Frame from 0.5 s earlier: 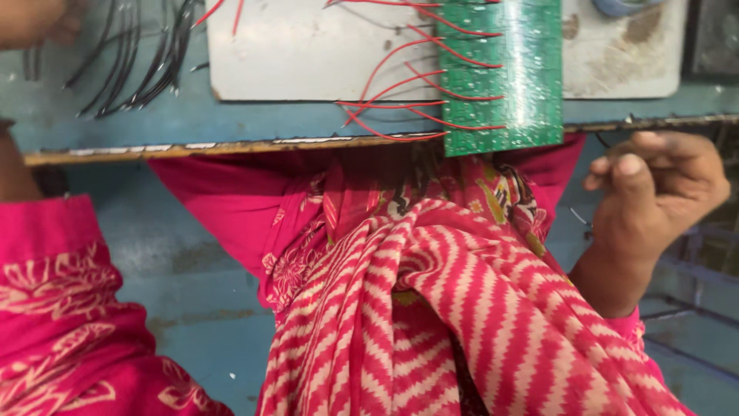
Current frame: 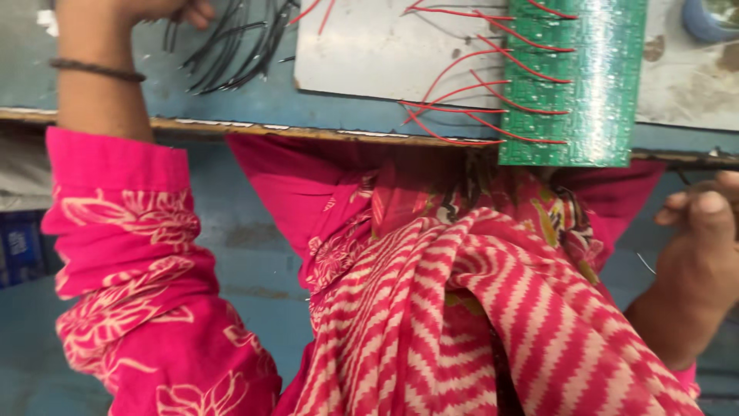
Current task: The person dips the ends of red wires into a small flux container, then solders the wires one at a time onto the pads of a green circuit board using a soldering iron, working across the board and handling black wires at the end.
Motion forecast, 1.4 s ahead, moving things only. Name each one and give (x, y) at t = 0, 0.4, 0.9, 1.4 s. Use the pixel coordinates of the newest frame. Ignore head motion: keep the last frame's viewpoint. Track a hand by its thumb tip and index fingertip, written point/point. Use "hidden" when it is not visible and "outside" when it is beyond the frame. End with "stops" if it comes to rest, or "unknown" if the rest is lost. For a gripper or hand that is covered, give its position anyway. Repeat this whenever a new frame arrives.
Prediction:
small bunch of black wires: hidden hidden (475, 141) (705, 121)
right hand: (706, 210)/(711, 194) (694, 216)/(693, 197) (503, 168)/(502, 123) (646, 142)/(640, 109)

